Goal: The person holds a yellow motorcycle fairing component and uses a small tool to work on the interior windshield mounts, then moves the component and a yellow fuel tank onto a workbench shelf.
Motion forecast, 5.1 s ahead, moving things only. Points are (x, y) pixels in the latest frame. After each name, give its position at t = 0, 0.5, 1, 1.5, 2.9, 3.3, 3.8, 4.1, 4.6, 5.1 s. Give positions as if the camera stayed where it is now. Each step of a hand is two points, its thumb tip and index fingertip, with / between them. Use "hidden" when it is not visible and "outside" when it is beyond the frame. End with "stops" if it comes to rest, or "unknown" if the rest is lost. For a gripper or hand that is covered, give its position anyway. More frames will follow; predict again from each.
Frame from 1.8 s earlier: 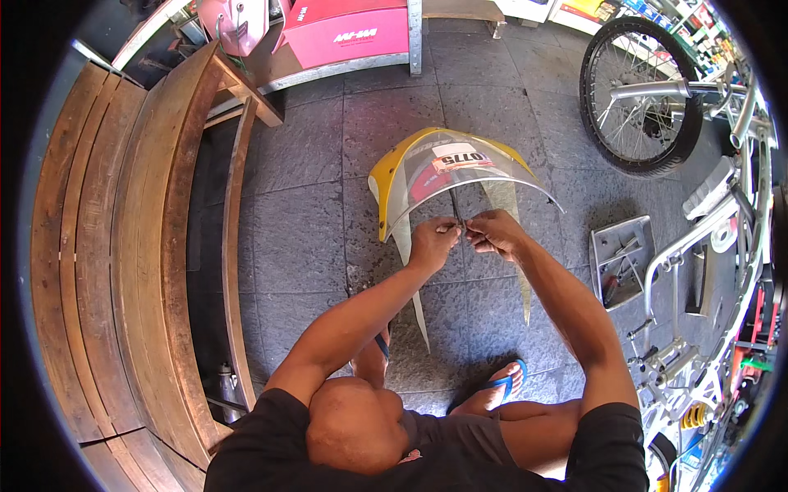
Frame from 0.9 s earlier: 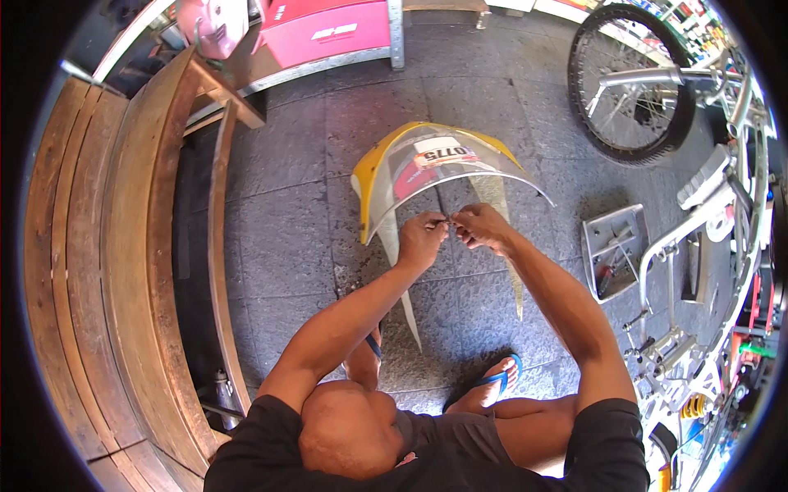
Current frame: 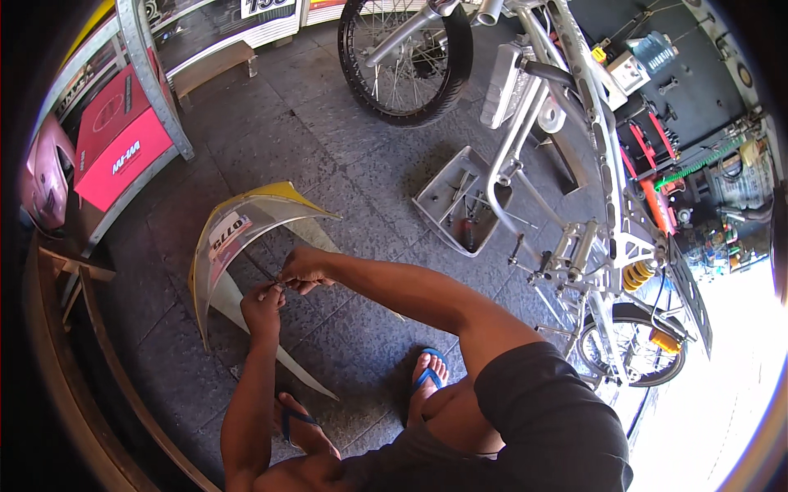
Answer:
small dark-handled screwdriver: (267, 292) (269, 290) (267, 292) hidden (267, 292) (266, 290) (267, 291) (272, 292) (282, 294) (291, 296)

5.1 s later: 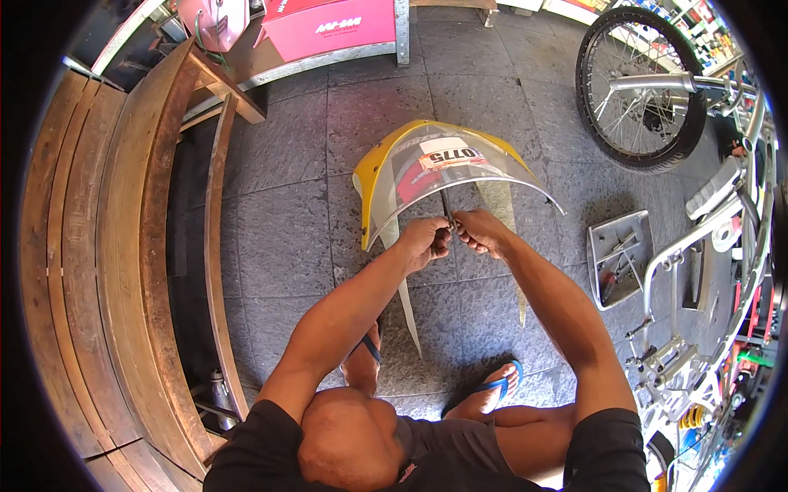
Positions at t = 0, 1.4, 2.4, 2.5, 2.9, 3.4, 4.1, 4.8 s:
small dark-handled screwdriver: (445, 241) (448, 237) (435, 239) (433, 245) (436, 251) (418, 263) (435, 283) (416, 292)
left hand: (448, 222)/(451, 228) (450, 221)/(452, 231) (443, 220)/(445, 236) (437, 223)/(438, 240) (445, 231)/(440, 248) (425, 241)/(421, 258) (444, 261)/(438, 277) (428, 271)/(417, 292)
right hand: (456, 218)/(460, 232) (455, 210)/(465, 233) (456, 206)/(460, 222) (461, 219)/(467, 232) (466, 237)/(470, 239) (705, 253)/(705, 248) (754, 262)/(757, 266) (563, 319)/(555, 335)

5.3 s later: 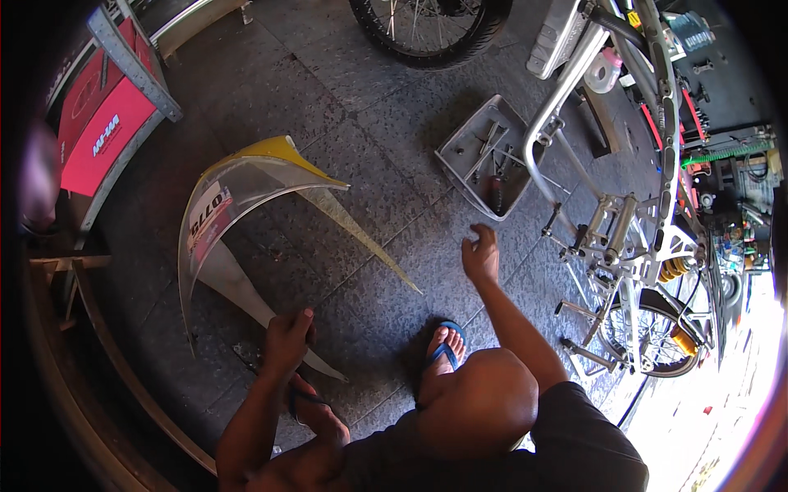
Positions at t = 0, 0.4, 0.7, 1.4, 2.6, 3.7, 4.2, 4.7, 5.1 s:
yellow fairing with clear windshield: (217, 215) (217, 215) (217, 215) (217, 215) (224, 224) (162, 208) (241, 343) (224, 359) (202, 347)
left hand: (308, 308)/(312, 334) (306, 319)/(310, 344) (308, 321)/(310, 344) (293, 320)/(296, 340) (257, 254)/(268, 259) (216, 190)/(220, 182) (252, 290)/(252, 269) (214, 305)/(203, 307) (190, 301)/(186, 285)
right hand: (468, 239)/(474, 225) (468, 213)/(486, 192) (472, 217)/(489, 196) (454, 223)/(464, 213) (406, 254)/(409, 251) (381, 139)/(382, 121) (350, 204)/(337, 161) (356, 189)/(305, 187) (355, 176)/(291, 185)

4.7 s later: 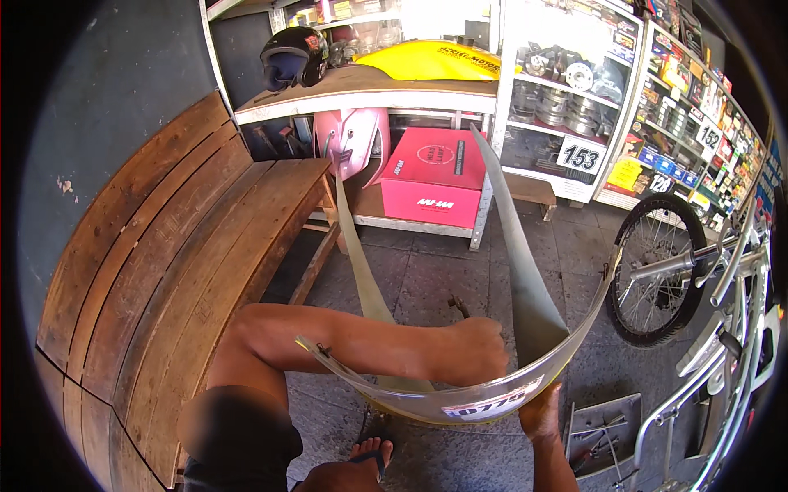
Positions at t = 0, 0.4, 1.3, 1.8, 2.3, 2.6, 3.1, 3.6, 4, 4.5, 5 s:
yellow fairing with clear windshield: (478, 396) (463, 382) (440, 227) (429, 212) (431, 203) (429, 200) (436, 241) (447, 372) (345, 252) (288, 175) (299, 134)
left hand: (485, 374)/(476, 369) (482, 361)/(486, 354) (355, 247)/(371, 250) (365, 223)/(373, 228) (367, 218)/(378, 224) (364, 230)/(384, 229) (346, 241)/(382, 244) (304, 421)/(348, 415) (276, 386)/(313, 365) (198, 347)/(235, 352) (218, 292)/(249, 300)
right hand: (567, 384)/(534, 364) (565, 378)/(528, 357) (509, 272)/(479, 262) (486, 262)/(463, 257) (486, 252)/(462, 246) (486, 250)/(461, 243) (504, 297)/(481, 284) (618, 397)/(560, 393) (594, 235)/(534, 266) (422, 92)/(430, 92) (466, 98)/(466, 99)

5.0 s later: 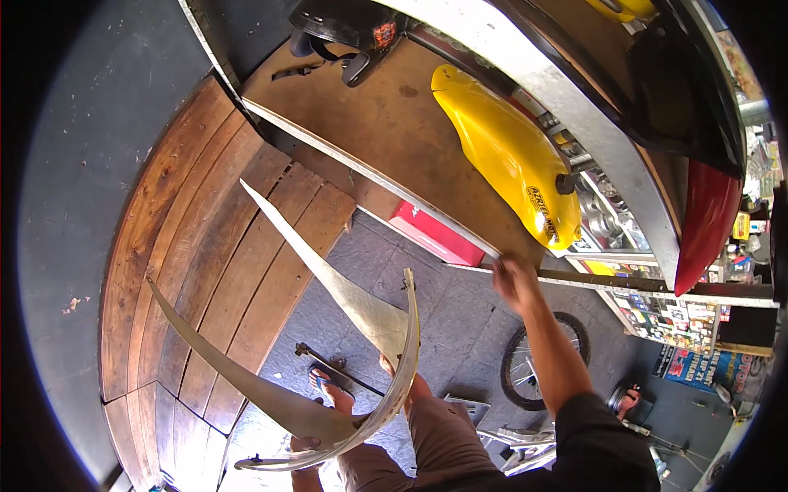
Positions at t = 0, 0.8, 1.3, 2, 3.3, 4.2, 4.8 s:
yellow fairing with clear windshield: (363, 400) (400, 385) (414, 382) (474, 309) (498, 214) (567, 176) (586, 181)
left hand: (318, 427)/(319, 409) (331, 425)/(337, 411) (335, 415)/(346, 400) (408, 344)/(428, 322) (475, 264)/(494, 246) (542, 226)/(541, 209) (562, 219)/(532, 203)
right hand: (506, 257)/(505, 263) (572, 207)/(565, 220) (578, 235)/(562, 242) (475, 411)/(461, 417) (466, 397)/(458, 403) (477, 392)/(471, 400) (508, 378)/(507, 388)

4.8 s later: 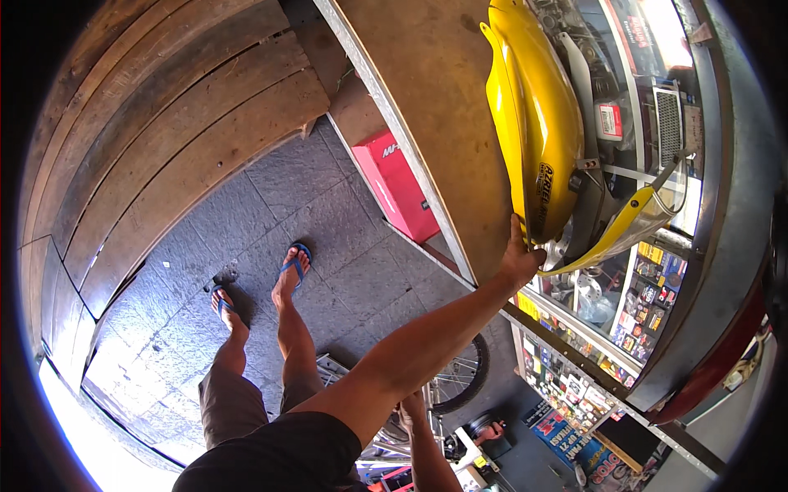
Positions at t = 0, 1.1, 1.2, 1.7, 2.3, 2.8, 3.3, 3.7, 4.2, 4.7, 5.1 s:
yellow fairing with clear windshield: (585, 228) (591, 214) (595, 217) (586, 219) (584, 241) (574, 242) (569, 228) (566, 225) (571, 239) (571, 223) (565, 195)
yellow fuel tank: (536, 123) (536, 123) (537, 108) (537, 120) (519, 103) (518, 99) (511, 87) (510, 81) (499, 78) (458, 51) (460, 43)
left hand: (540, 248)/(516, 213) (475, 23)/(452, 21) (491, 13)/(463, 14) (517, 31)/(503, 39) (483, 17)/(482, 27) (478, 6)/(479, 16) outside/(470, 1) outside/(469, 2) outside outside outside
right hand: (401, 377)/(395, 385) (570, 235)/(621, 255) (576, 229)/(628, 250) (661, 227)/(649, 242) (668, 282)/(666, 291) (673, 280)/(666, 288) (678, 246)/(665, 262) (687, 241)/(667, 255) (679, 275)/(676, 279) (683, 254)/(676, 258) (695, 203)/(680, 212)

